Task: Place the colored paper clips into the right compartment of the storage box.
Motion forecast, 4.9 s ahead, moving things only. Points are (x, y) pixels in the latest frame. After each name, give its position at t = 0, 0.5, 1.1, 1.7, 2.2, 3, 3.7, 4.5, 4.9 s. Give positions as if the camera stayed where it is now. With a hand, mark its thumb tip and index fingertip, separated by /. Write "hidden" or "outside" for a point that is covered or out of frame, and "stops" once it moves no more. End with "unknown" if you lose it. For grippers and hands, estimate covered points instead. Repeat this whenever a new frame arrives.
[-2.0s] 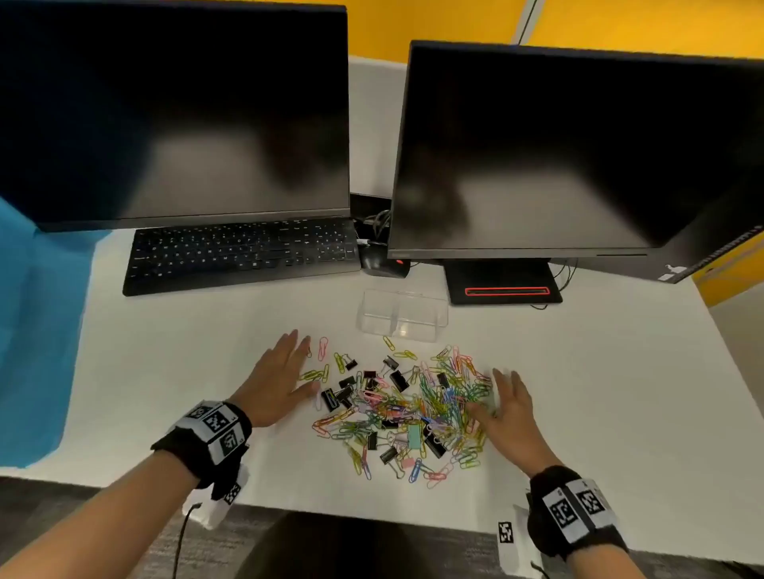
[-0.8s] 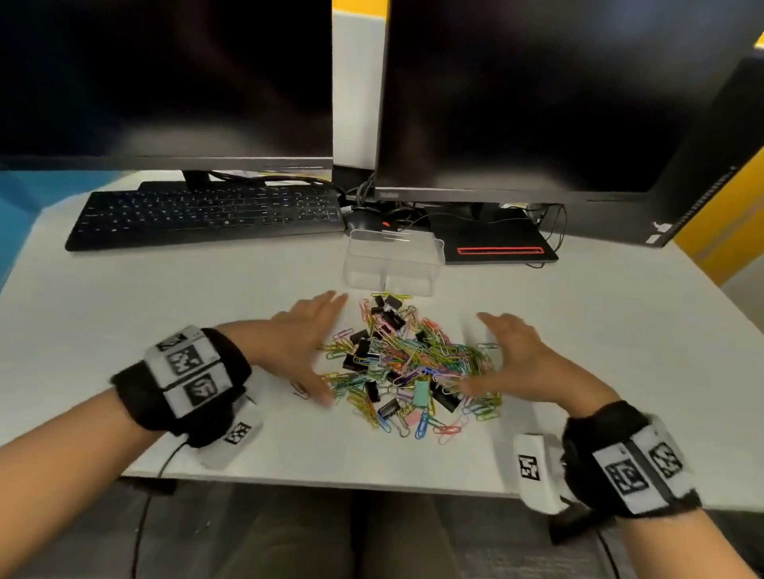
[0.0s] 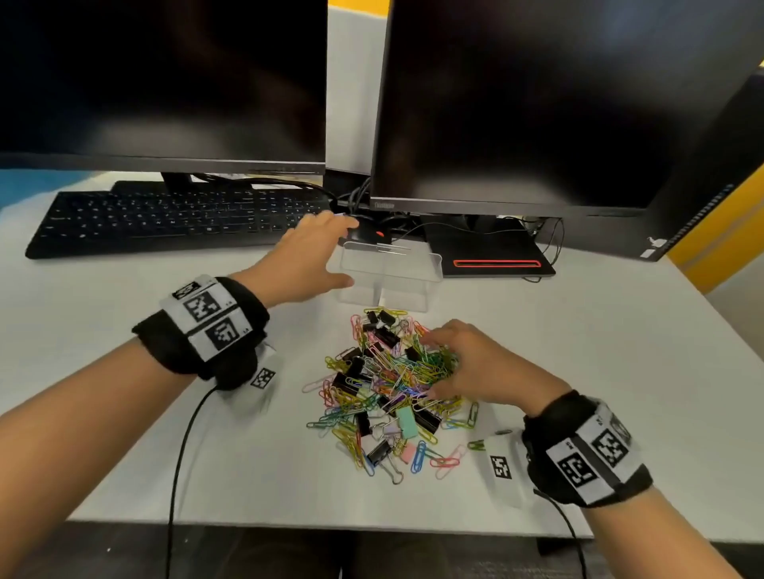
bunch of pink and green paper clips: hidden (426, 358) (442, 255) (416, 257) (405, 308) (405, 308) hidden hidden hidden
bunch of colored paper clips: hidden hidden hidden hidden hidden (440, 333) (406, 303) stops
left hand: (357, 280)/(357, 220) (366, 284)/(373, 248) stops
right hand: (426, 396)/(417, 338) (426, 371)/(421, 361) (441, 268)/(440, 259) (419, 262)/(418, 257) (432, 370)/(417, 316) (441, 339)/(442, 333) (430, 277)/(418, 265) (399, 352)/(386, 331) (448, 411)/(455, 338)

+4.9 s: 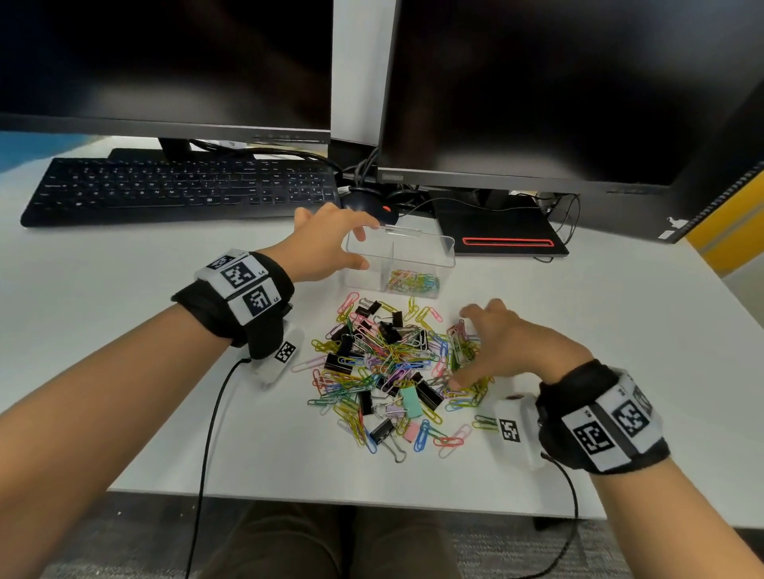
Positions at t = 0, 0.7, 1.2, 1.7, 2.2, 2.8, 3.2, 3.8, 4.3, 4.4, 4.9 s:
black binder clip: hidden hidden hidden hidden hidden (369, 289) (317, 275) (306, 282) stops
black binder clip: hidden hidden hidden hidden hidden (399, 306) (402, 311) (477, 318) hidden hidden hidden
bunch of green and yellow paper clips: hidden hidden (446, 327) (446, 224) (404, 278) hidden hidden hidden hidden hidden hidden
left hand: (371, 259)/(379, 223) (304, 319)/(301, 271) (310, 367)/(314, 349) (386, 325)/(392, 303) (401, 332)/(389, 314) (365, 305)/(381, 280) (322, 293)/(331, 269) (308, 298)/(314, 270) (422, 342)/(429, 322) (427, 347)/(434, 327) (421, 293)/(416, 275)
right hand: (452, 391)/(461, 317) (439, 388)/(438, 338) (448, 340)/(445, 330) (444, 233)/(445, 223) (420, 282)/(403, 271) (399, 318)/(405, 308) (399, 325)/(397, 307) (470, 309)/(474, 292) (448, 356)/(425, 322) (448, 373)/(437, 312) (439, 357)/(435, 342)

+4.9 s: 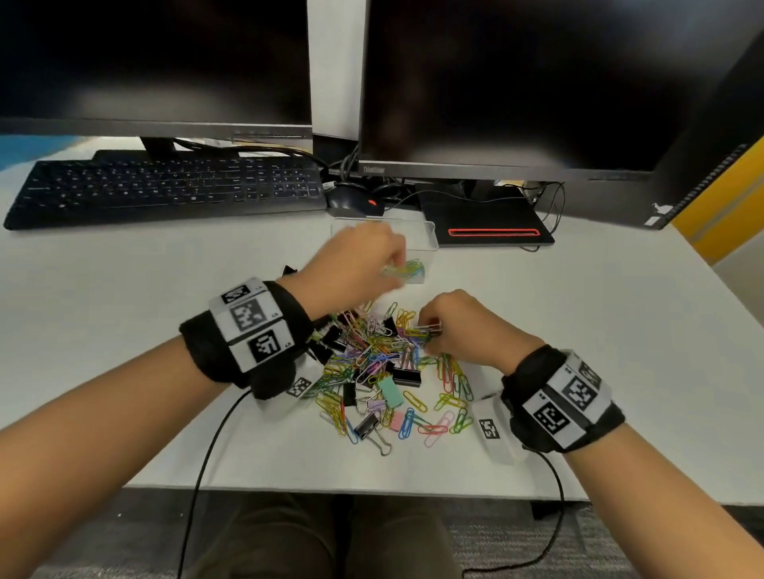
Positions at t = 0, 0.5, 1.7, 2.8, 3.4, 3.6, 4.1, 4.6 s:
black binder clip: hidden (389, 323) (389, 323) (403, 309) (429, 296) (431, 301) (389, 289) (301, 274)
bunch of white and yellow paper clips: (427, 328) (445, 311) hidden hidden hidden hidden hidden hidden
left hand: (403, 283)/(399, 266) (344, 251)/(344, 215) (342, 249)/(346, 212) (341, 261)/(326, 242) (332, 326)/(317, 315) (330, 315)/(319, 310) (376, 288)/(379, 282) (288, 266)/(295, 250)
right hand: (425, 346)/(421, 333) (442, 324)/(436, 318) (393, 251)/(385, 242) (399, 318)/(395, 297) (432, 292)/(438, 300) (430, 301)/(435, 302) (402, 314)/(403, 284) (383, 355)/(383, 298)

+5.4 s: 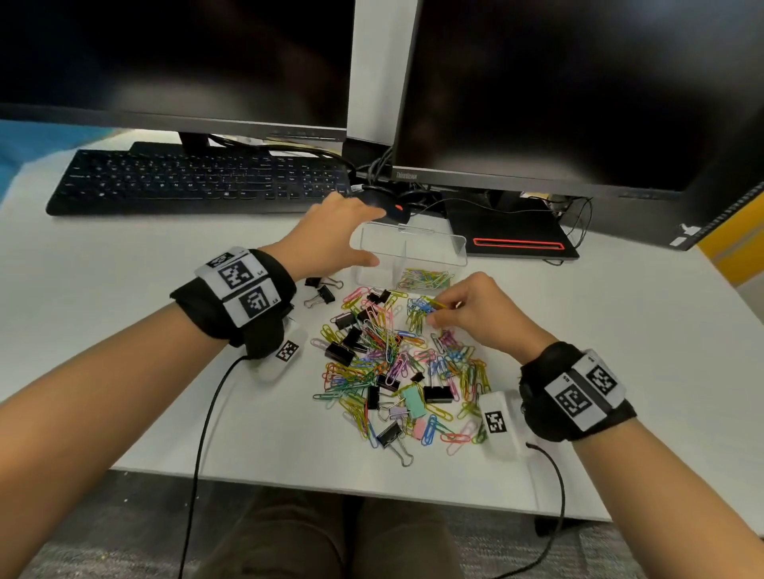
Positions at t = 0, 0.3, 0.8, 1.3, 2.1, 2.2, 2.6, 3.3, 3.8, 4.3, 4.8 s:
small black binder clip: hidden hidden hidden hidden hidden hidden hidden (414, 310) (487, 316) (479, 308) (472, 300)
bunch of blue and yellow paper clips: (426, 308) (452, 232) (425, 276) hidden hidden hidden hidden hidden hidden hidden hidden
left hand: (378, 260)/(381, 211) (379, 258)/(385, 220) (377, 258)/(384, 221) (378, 259)/(384, 221) (386, 306)/(393, 296) (388, 316)/(393, 302) (381, 315)/(390, 311) (346, 278)/(352, 275) (377, 325)/(391, 303) (371, 325)/(376, 300) (385, 265)/(385, 214)
right hand: (425, 320)/(446, 326) (453, 243)/(455, 250) (454, 240)/(436, 234) (418, 270)/(389, 261) (413, 325)/(410, 320) (413, 323)/(409, 319) (416, 308)/(418, 310) (420, 310)/(416, 310) (471, 343)/(468, 306) (436, 338)/(426, 306) (378, 361)/(394, 326)

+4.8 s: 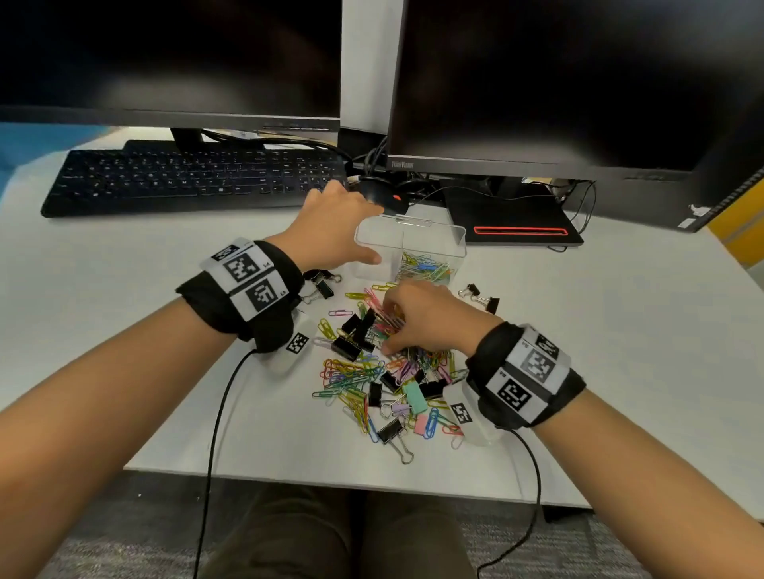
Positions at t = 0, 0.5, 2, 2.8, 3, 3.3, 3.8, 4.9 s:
bunch of pink paper clips: hidden hidden hidden hidden hidden (394, 318) (420, 264) hidden
right hand: (378, 354)/(394, 318) (412, 308)/(412, 296) (417, 235)/(418, 253) (418, 328)/(373, 302) (407, 349)/(387, 290) (398, 333)/(392, 314) (423, 274)/(424, 270) (411, 229)/(422, 246)

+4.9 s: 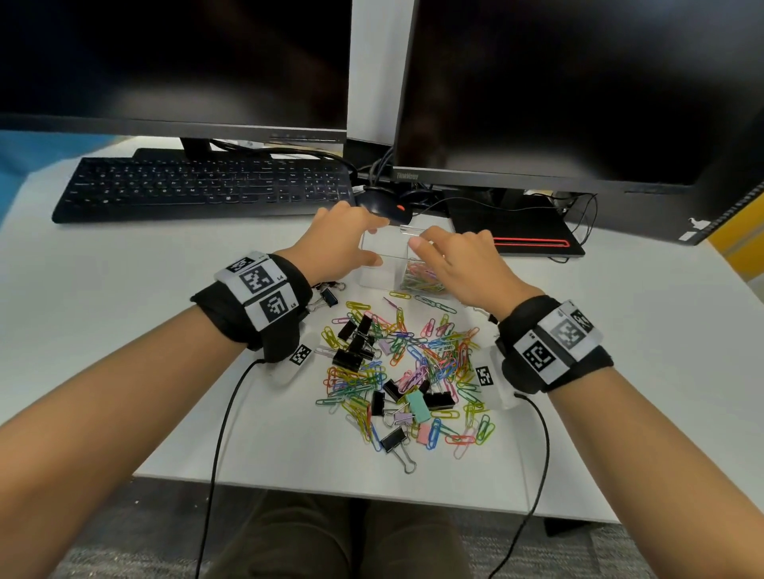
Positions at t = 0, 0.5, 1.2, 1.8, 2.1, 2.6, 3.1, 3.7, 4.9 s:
small black binder clip: hidden (365, 323) (413, 294) (493, 283) (468, 280) stops
black binder clip: (347, 331) (347, 331) (351, 323) (329, 280) stops
bunch of colored paper clips: hidden hidden hidden hidden hidden hidden (434, 319) (447, 239) hidden
left hand: (384, 257)/(387, 216) (360, 282)/(357, 254) (348, 332)/(354, 320) (321, 277)/(319, 269) (344, 298)/(346, 286) (376, 275)/(381, 282) (381, 255)/(386, 217) stops
right hand: (416, 239)/(426, 256) (383, 319)/(354, 311) (400, 309)/(409, 297) (484, 289)/(492, 279) (472, 348)/(478, 310) (446, 362)/(405, 313) (437, 329)/(443, 326) (442, 240)/(441, 234) (436, 368)/(395, 322)

